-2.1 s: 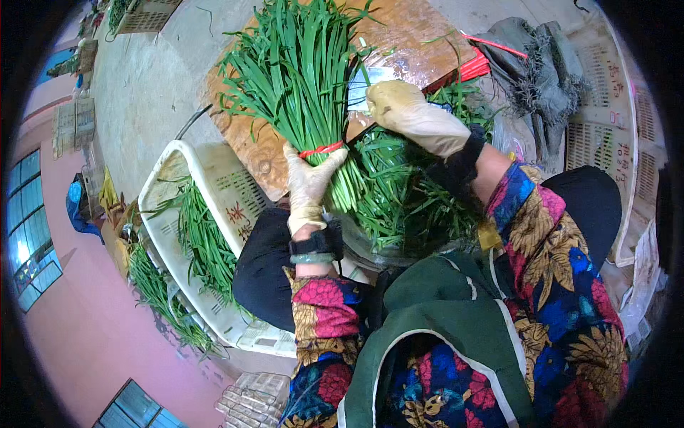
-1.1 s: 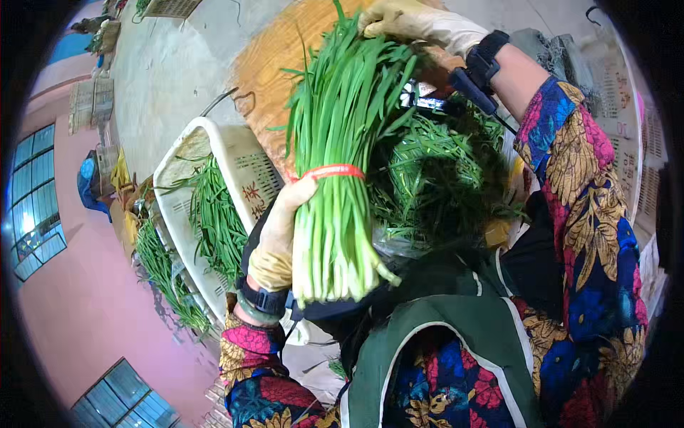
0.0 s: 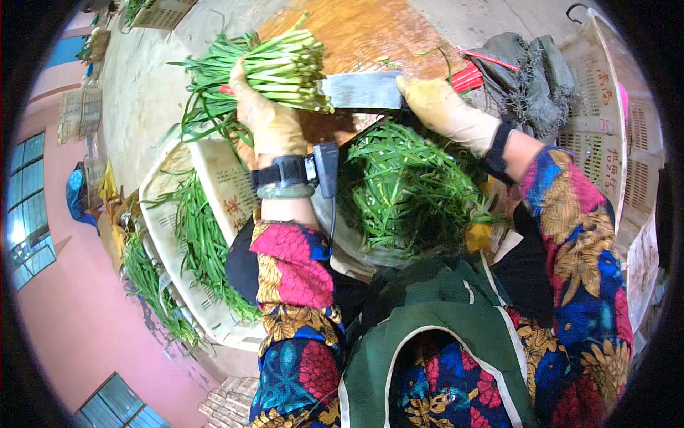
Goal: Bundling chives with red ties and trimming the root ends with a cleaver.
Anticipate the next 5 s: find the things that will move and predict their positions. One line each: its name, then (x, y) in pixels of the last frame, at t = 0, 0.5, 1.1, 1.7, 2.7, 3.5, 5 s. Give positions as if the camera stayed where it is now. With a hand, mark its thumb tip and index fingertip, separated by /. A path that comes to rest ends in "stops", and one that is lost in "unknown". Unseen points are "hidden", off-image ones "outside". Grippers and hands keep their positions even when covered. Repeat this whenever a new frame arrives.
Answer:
chive bundle with red band: (244, 77) (305, 65) (294, 65) (294, 88) (297, 76) (283, 67) (449, 165)
steel cleaver with black handle: (372, 91) (486, 62) (431, 60) (411, 70) (399, 45) (401, 134) hidden
left hand: (253, 56)/(264, 50) (330, 75)/(299, 77) (370, 73)/(369, 46) (379, 69)/(372, 52) (380, 71)/(374, 50) (314, 68)/(293, 25) outside
right hand: (428, 96)/(415, 80) (524, 98)/(520, 65) (438, 98)/(437, 94) (426, 121)/(429, 115) (399, 86)/(409, 86) (455, 138)/(453, 128) (454, 156)/(462, 10)

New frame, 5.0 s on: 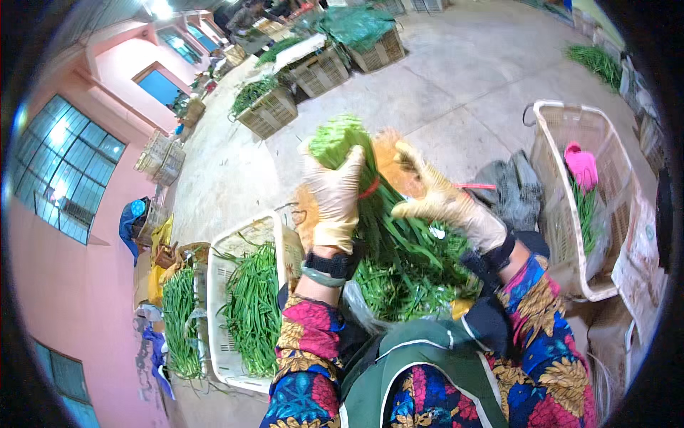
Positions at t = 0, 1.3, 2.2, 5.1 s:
chive bundle with red band: (376, 203) (237, 350) outside hidden
left hand: (354, 152)/(327, 138) (203, 362)/(191, 344) outside unknown
right hand: (393, 213)/(396, 152) (294, 181)/(290, 172) (346, 178)/(347, 179) (493, 193)/(491, 195)

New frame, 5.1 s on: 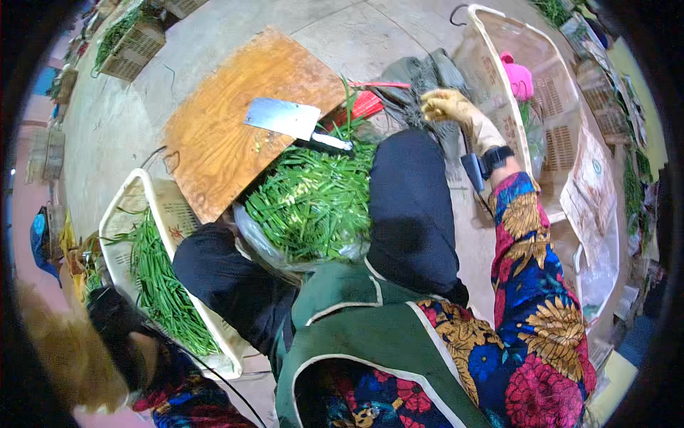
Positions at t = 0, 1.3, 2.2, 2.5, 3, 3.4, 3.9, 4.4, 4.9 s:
steel cleaver with black handle: (291, 120) (291, 120) (291, 120) (291, 120) (291, 120) (291, 120) (285, 115) (296, 116) (281, 132)
red tie strip: (379, 85) (367, 49) (309, 147) (287, 145) (241, 157) (232, 166) (240, 156) (226, 167) (226, 167)
right hand: (427, 98)/(422, 100) (423, 74)/(417, 80) (379, 140)/(380, 143) (342, 127)/(341, 129) (278, 132)/(286, 130) (268, 139)/(277, 137) (288, 149)/(299, 134) (337, 118)/(341, 115) (321, 136)/(324, 135)

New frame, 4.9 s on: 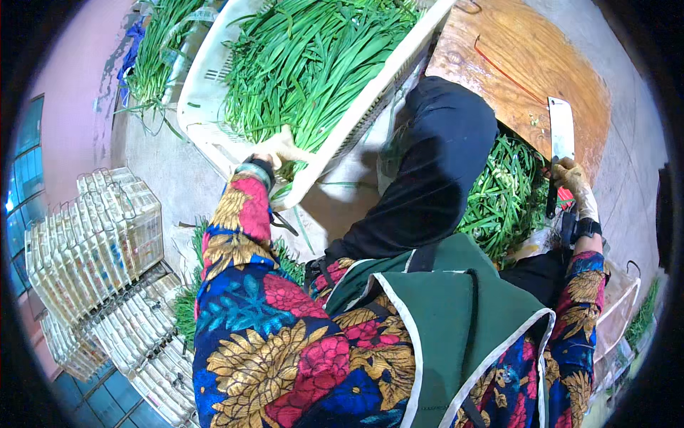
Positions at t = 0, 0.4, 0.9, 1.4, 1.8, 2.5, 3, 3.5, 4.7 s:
untied bunch of chives: (326, 96) (328, 102) (333, 105) (342, 97) (340, 103) (318, 100) (316, 88) (322, 79) (298, 106)
left hand: (306, 161)/(281, 134) (311, 167)/(289, 131) (317, 165)/(296, 131) (326, 165)/(301, 126) (324, 156)/(320, 131) (288, 127)/(289, 114) (319, 110)/(306, 105) (279, 64)/(274, 58) (250, 135)/(306, 110)
right hand: (554, 164)/(552, 164) (553, 174)/(552, 175) (550, 177)/(549, 174) (552, 177)/(550, 172) (548, 174)/(547, 169) (394, 65)/(378, 86) (331, 71)/(301, 95) (334, 86)/(312, 88) (314, 201)/(313, 136)

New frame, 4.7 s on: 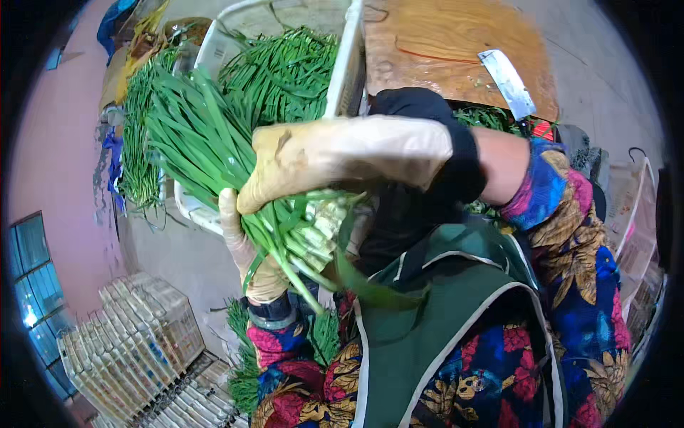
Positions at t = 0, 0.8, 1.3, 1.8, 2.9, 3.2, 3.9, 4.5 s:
untied bunch of chives: (240, 171) (515, 61) (551, 99) (569, 160) (572, 138) (567, 139) (568, 154) (589, 21)
left hand: (210, 203)/(249, 172) (515, 140)/(515, 113) (543, 148)/(546, 117) (582, 169)/(585, 140) (532, 91)/(524, 75) (531, 89)/(520, 68) (543, 82)/(550, 65) unknown
right hand: (272, 234)/(261, 188) (532, 132)/(526, 84) (546, 149)/(541, 99) (568, 133)/(573, 93) (575, 123)/(573, 98) (568, 120)/(571, 101) (615, 140)/(622, 74) (516, 147)/(532, 123)

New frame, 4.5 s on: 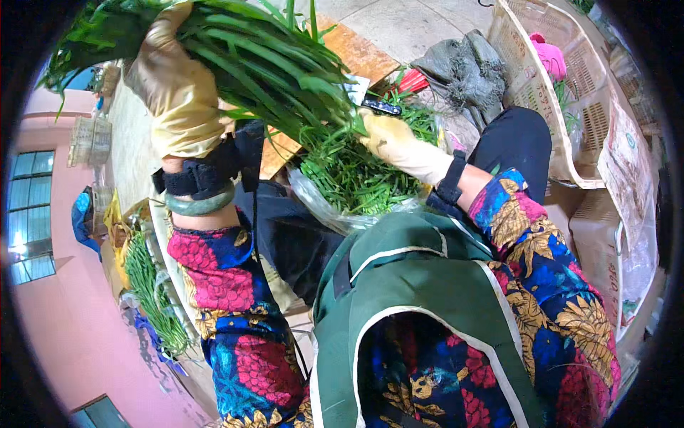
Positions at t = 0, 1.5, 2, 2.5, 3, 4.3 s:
untied bunch of chives: (230, 53) (222, 110) (219, 126) (185, 167) (218, 157) (193, 173)
left hand: (185, 32)/(182, 7) (99, 82)/(115, 68) (95, 97)/(106, 103) (35, 202)/(45, 194) (64, 146)/(73, 149) (42, 209)/(47, 203)
right hand: (364, 144)/(361, 114) (341, 78)/(326, 88) (341, 82)/(329, 90) (384, 176)/(391, 167) (321, 112)/(312, 126) (376, 174)/(371, 166)

